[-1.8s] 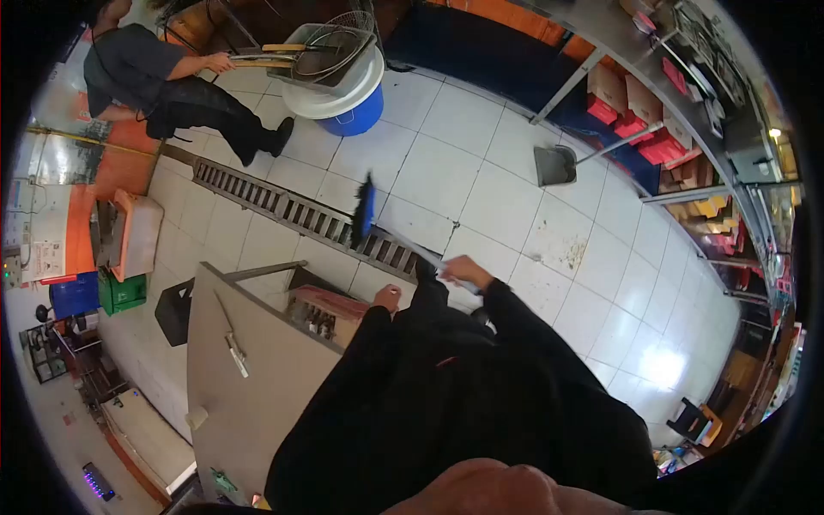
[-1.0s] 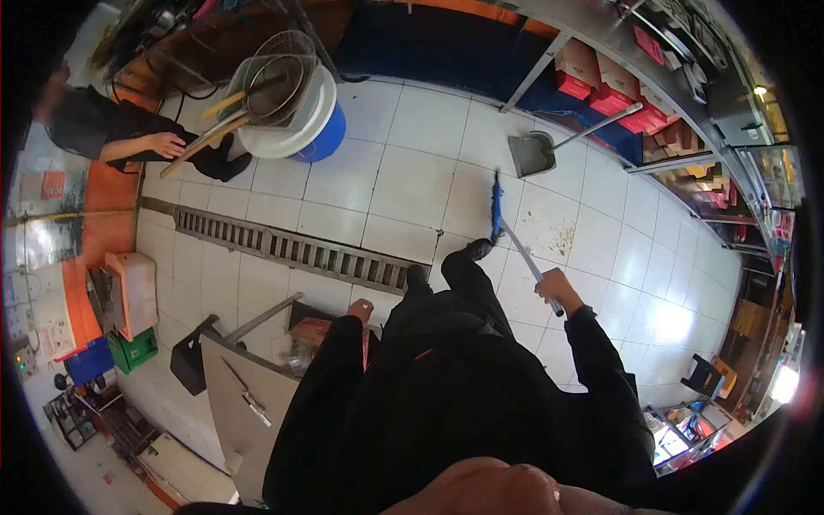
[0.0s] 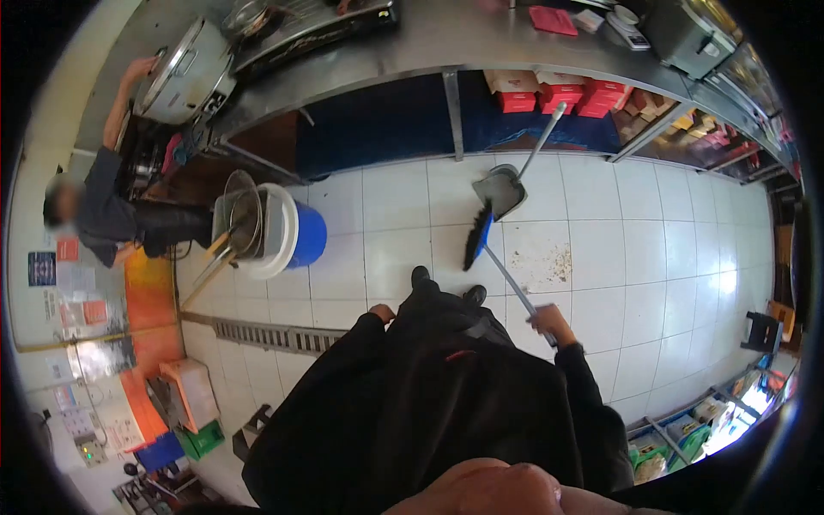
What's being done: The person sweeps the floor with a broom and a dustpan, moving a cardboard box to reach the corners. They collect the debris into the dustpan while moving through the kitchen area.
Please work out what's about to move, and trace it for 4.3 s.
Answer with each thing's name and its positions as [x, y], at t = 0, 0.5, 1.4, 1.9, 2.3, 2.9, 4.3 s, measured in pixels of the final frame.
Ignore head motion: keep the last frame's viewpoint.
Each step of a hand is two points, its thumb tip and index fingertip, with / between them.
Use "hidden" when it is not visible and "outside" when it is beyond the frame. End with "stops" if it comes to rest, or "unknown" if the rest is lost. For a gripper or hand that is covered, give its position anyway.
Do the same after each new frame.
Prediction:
blue broom with black bristles: [483, 241] [519, 216] [555, 196] [532, 126] [478, 112] [546, 111] [520, 162]
gray long-handled dustpan: [503, 191] [503, 191] [505, 178] [466, 173] [378, 179] [432, 207] [390, 215]
left hand: [397, 315]/[391, 318] [513, 136]/[515, 118] [571, 130]/[563, 129] [490, 125]/[478, 129] [405, 115]/[399, 126] [402, 96]/[402, 110] [321, 130]/[318, 150]
right hand: [530, 322]/[529, 322] [524, 339]/[530, 334] [524, 296]/[520, 300] [548, 235]/[546, 238] [510, 177]/[510, 180] [577, 170]/[575, 172] [508, 218]/[510, 222]

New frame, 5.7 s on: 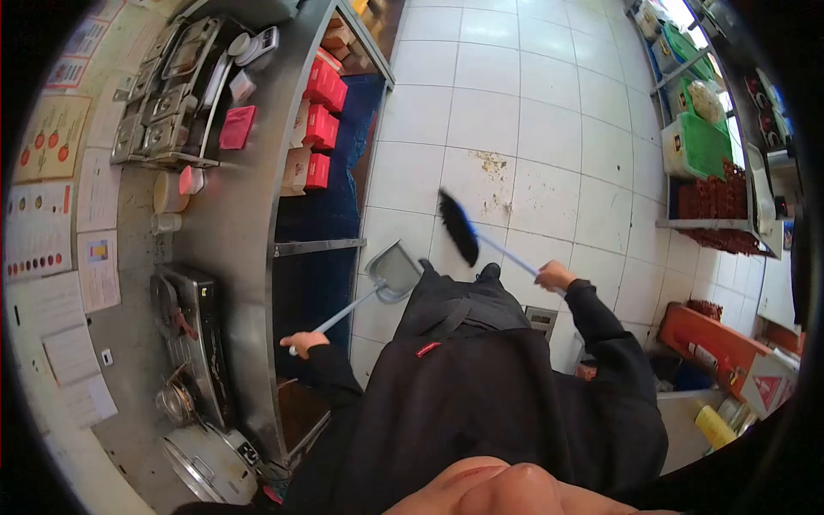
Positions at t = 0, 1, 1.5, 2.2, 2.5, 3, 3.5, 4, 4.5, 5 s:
blue broom with black bristles: [466, 230] [487, 355] [542, 210] [653, 233] [606, 173] [610, 111] [566, 73] [487, 110] [427, 49] [413, 94]
gray long-handled dustpan: [393, 273] [398, 214] [405, 227] [464, 194] [478, 214] [442, 214] [420, 176] [406, 158] stops
left hand: [288, 339]/[301, 341] [297, 178]/[311, 195] [306, 184]/[318, 200] [358, 265]/[344, 266] [377, 274]/[361, 278] [307, 258]/[323, 275] [291, 218]/[311, 219] [307, 191]/[323, 203] [329, 195]/[333, 207] [353, 203]/[351, 203]
right hand: [535, 283]/[536, 284] [474, 368]/[472, 371] [525, 260]/[522, 265] [626, 260]/[626, 260] [608, 226]/[609, 225] [611, 173]/[610, 176] [553, 124]/[554, 126] [538, 190]/[541, 187] [480, 128]/[484, 131] [467, 143]/[472, 146]

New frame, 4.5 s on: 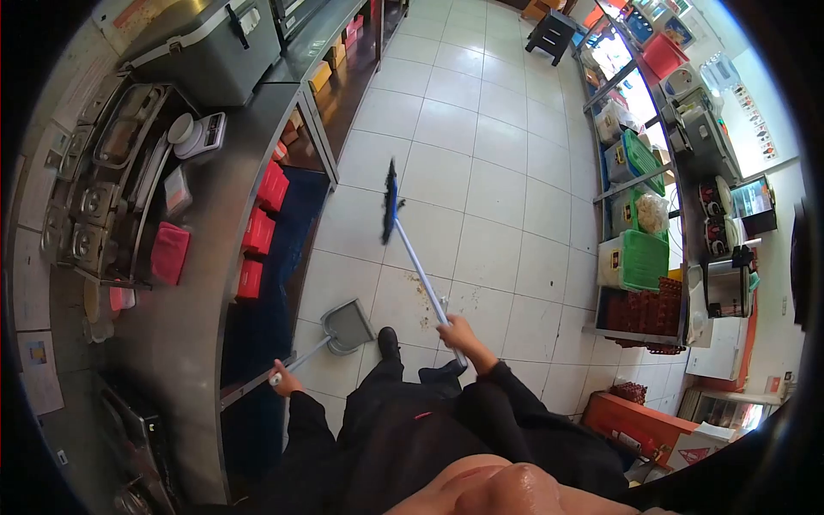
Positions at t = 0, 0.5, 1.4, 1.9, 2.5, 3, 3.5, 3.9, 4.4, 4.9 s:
blue broom with black bristles: [393, 212] [367, 256] [461, 293] [535, 250] [505, 345] [487, 264] [454, 327] [440, 340] [403, 347] [465, 363]
gray long-handled dustpan: [345, 328] [348, 325] [358, 331] [393, 348] [439, 392] [424, 399] [394, 409] [390, 422] [400, 423] [401, 415]
left hand: [275, 362]/[278, 369] [298, 369]/[296, 367] [309, 366]/[308, 364] [347, 396]/[345, 393] [380, 416]/[375, 420] [380, 441]/[376, 443] [364, 454]/[362, 455] [358, 453]/[355, 455] [360, 459]/[358, 462] [368, 430]/[363, 433]
right hand: [438, 326]/[441, 327] [418, 323]/[423, 327] [520, 400]/[521, 401] [542, 317]/[542, 317] [542, 414]/[541, 408] [529, 350]/[529, 342] [520, 386]/[518, 379] [523, 419]/[518, 403] [459, 384]/[463, 386] [527, 418]/[530, 419]

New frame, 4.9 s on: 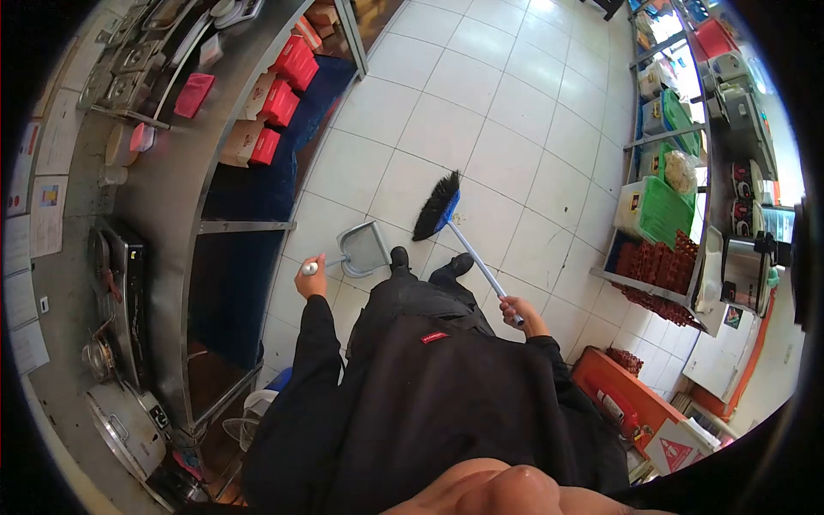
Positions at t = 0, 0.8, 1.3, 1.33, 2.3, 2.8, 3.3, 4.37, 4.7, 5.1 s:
blue broom with black bristles: [443, 211] [501, 174] [422, 200] [414, 198] [440, 176] [331, 219] [334, 177] [320, 234] [373, 255] [355, 241]
gray long-handled dustpan: [362, 250] [391, 205] [394, 199] [393, 199] [349, 226] [339, 231] [330, 234] [361, 358] [364, 349] [335, 333]
left hand: [323, 257]/[318, 261] [389, 204]/[382, 209] [404, 209]/[397, 212] [404, 209]/[396, 212] [333, 225]/[328, 231] [320, 227]/[316, 233] [282, 266]/[292, 270] [332, 416]/[342, 409] [334, 420]/[341, 412] [319, 375]/[327, 371]
right hand: [503, 297]/[505, 300] [528, 288]/[533, 283] [471, 285]/[472, 283] [470, 285]/[470, 283] [489, 263]/[491, 261] [428, 293]/[426, 282] [461, 275]/[462, 257] [415, 222]/[409, 214] [492, 256]/[479, 246] [506, 272]/[496, 258]

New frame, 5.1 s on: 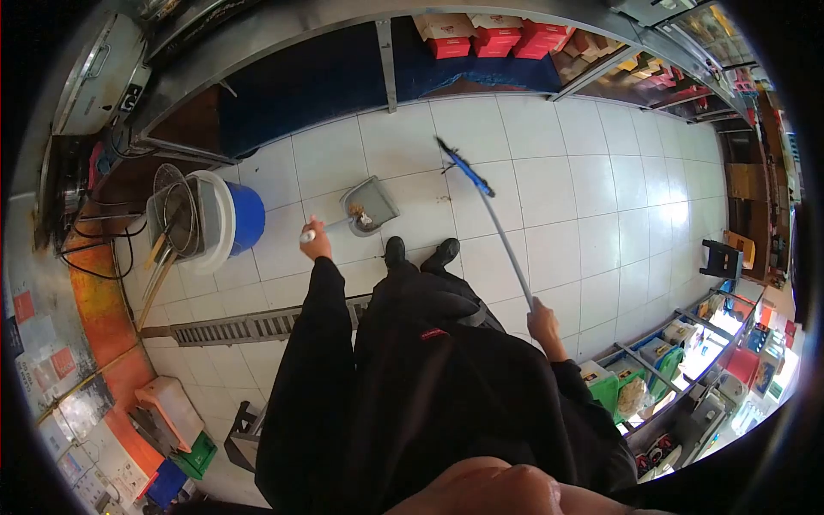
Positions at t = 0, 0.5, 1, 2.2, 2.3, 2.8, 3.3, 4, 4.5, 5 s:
blue broom with black bristles: [470, 174] [468, 187] [357, 186] [287, 240] [284, 238] [312, 174] [267, 297] [275, 230] [295, 348] [304, 354]
gray long-handled dustpan: [367, 207] [357, 204] [354, 204] [295, 248] [291, 251] [278, 284] [277, 311] [298, 345] [386, 380] [462, 375]
left hand: [314, 219]/[319, 224] [355, 202]/[349, 211] [350, 197]/[344, 208] [281, 241]/[281, 250] [276, 247]/[277, 255] [251, 314]/[259, 319] [261, 328]/[269, 333] [339, 418]/[344, 412] [463, 431]/[466, 418] [558, 398]/[554, 385]
right hand: [533, 315]/[535, 299] [498, 265]/[501, 271] [450, 291]/[450, 282] [396, 293]/[395, 287] [409, 291]/[407, 283] [405, 223]/[409, 216] [349, 299]/[352, 288] [336, 205]/[337, 201] [322, 299]/[322, 294] [340, 274]/[340, 268]

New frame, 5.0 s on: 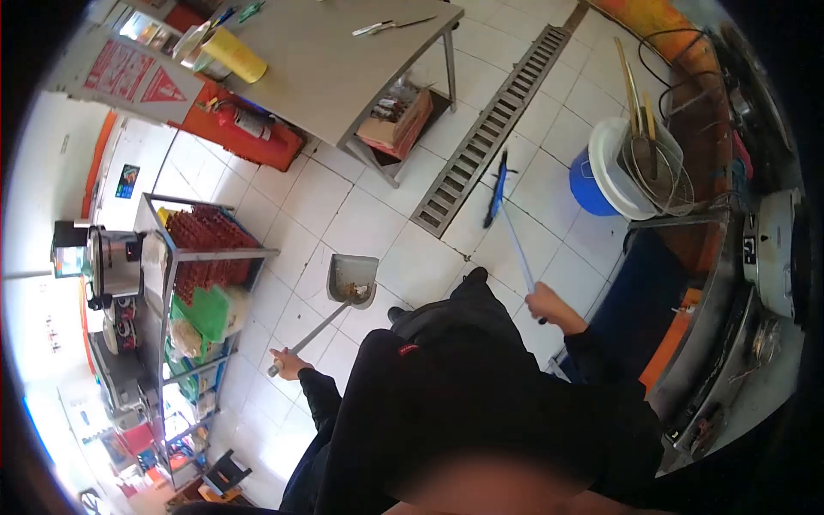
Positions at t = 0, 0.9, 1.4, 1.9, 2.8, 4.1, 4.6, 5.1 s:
blue broom with black bristles: [500, 193] [319, 250] [285, 208] [215, 201] [175, 183] [145, 149] [183, 119] [138, 176]
gray long-handled dustpan: [352, 281] [258, 313] [154, 210] [122, 195] [105, 174] [120, 169] [122, 177] [119, 186]
left hand: [272, 350]/[283, 350] [198, 380]/[208, 373] [117, 312]/[128, 308] [96, 277]/[105, 273] [93, 228]/[100, 223] [98, 207]/[105, 204] [98, 210]/[104, 211] [95, 222]/[100, 220]
right hand: [528, 297]/[532, 301] [391, 291]/[392, 290] [325, 225]/[327, 226] [241, 206]/[243, 206] [192, 173]/[195, 172] [159, 122]/[160, 122] [185, 122]/[187, 121] [147, 167]/[149, 166]

